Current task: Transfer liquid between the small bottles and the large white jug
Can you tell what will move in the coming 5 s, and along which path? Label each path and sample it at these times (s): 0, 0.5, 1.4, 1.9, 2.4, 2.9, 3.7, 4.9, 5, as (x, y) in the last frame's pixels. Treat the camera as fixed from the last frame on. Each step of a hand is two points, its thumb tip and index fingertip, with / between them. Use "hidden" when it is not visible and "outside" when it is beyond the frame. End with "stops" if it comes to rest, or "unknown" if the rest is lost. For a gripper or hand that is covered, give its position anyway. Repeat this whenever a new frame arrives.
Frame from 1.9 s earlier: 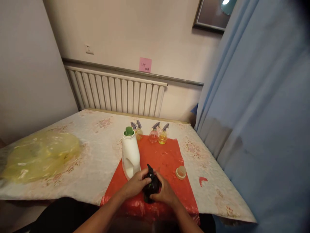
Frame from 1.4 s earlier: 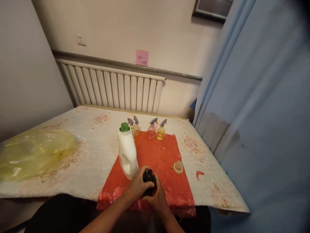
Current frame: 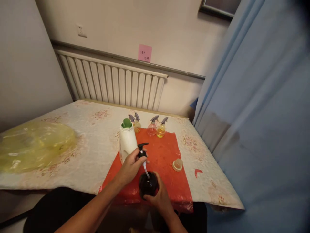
dark round bottle: (148, 185) (149, 184) (158, 171) (148, 132) (139, 124) (136, 121) (135, 120) stops
black pump head with tube: (142, 153) (123, 144) (108, 150) (106, 154) (104, 152) stops
left hand: (146, 156)/(146, 151) (125, 145)/(127, 140) (108, 150)/(113, 147) (104, 154)/(112, 152) (103, 153)/(110, 150) stops
right hand: (147, 196)/(152, 172) (148, 197)/(153, 171) (158, 182)/(162, 158) (147, 140)/(148, 123) (141, 132)/(138, 116) (140, 130)/(134, 114) (139, 126)/(133, 113) (137, 124)/(132, 112) (137, 124)/(132, 112)

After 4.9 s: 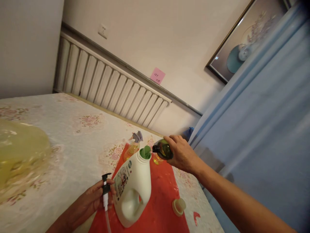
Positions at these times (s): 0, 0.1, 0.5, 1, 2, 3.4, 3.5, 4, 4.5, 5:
dark round bottle: (164, 150) (164, 150) (164, 149) (163, 148) (162, 146) (158, 145) (158, 145) (157, 144) (157, 144) (160, 148)
left hand: (107, 188)/(114, 183) (107, 188)/(114, 183) (106, 188)/(113, 183) (106, 188)/(113, 182) (106, 187)/(113, 182) (105, 188)/(113, 181) (105, 188)/(113, 181) (106, 187)/(112, 181) (105, 186)/(112, 181) (101, 189)/(108, 181)
right hand: (165, 157)/(162, 139) (165, 156)/(162, 139) (164, 155)/(162, 138) (163, 154)/(162, 137) (167, 151)/(160, 137) (165, 147)/(155, 137) (164, 146)/(155, 137) (163, 147)/(153, 137) (163, 148)/(152, 137) (165, 153)/(158, 138)

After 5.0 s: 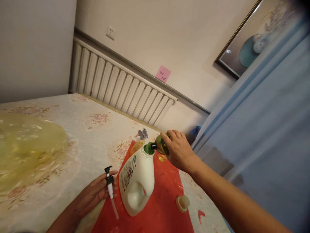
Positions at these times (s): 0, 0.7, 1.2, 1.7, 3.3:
dark round bottle: (162, 144) (167, 208) (172, 217) (174, 227) (171, 222)
black pump head with tube: (109, 179) (149, 168) (172, 184) (174, 203) (175, 195)
left hand: (109, 179)/(115, 172) (154, 171)/(151, 161) (178, 189)/(172, 178) (178, 212)/(179, 197) (181, 206)/(173, 183)
right hand: (167, 149)/(161, 134) (168, 226)/(169, 190) outside/(174, 196) outside/(173, 200) outside/(172, 199)

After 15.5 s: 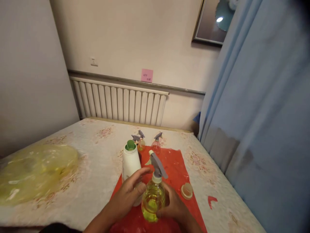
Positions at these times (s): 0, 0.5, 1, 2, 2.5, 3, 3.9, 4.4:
yellow translucent bottle: (154, 201) (142, 223) (143, 225) (139, 225) (143, 218) (144, 218) (154, 186) (148, 153)
gray and pale green spray head: (157, 166) (145, 177) (147, 180) (138, 186) (114, 165) (118, 166) (91, 166) (98, 172)
left hand: (146, 183)/(150, 171) (151, 194)/(151, 182) (146, 198)/(153, 188) (147, 194)/(143, 185) (126, 172)/(134, 163) (132, 175)/(139, 168) (100, 169)/(107, 164) (103, 174)/(110, 172)
right hand: (157, 217)/(151, 183) outside/(140, 197) outside/(141, 199) outside/(135, 201) outside/(141, 197) outside/(142, 197) (152, 199)/(153, 170) (148, 161)/(146, 146)

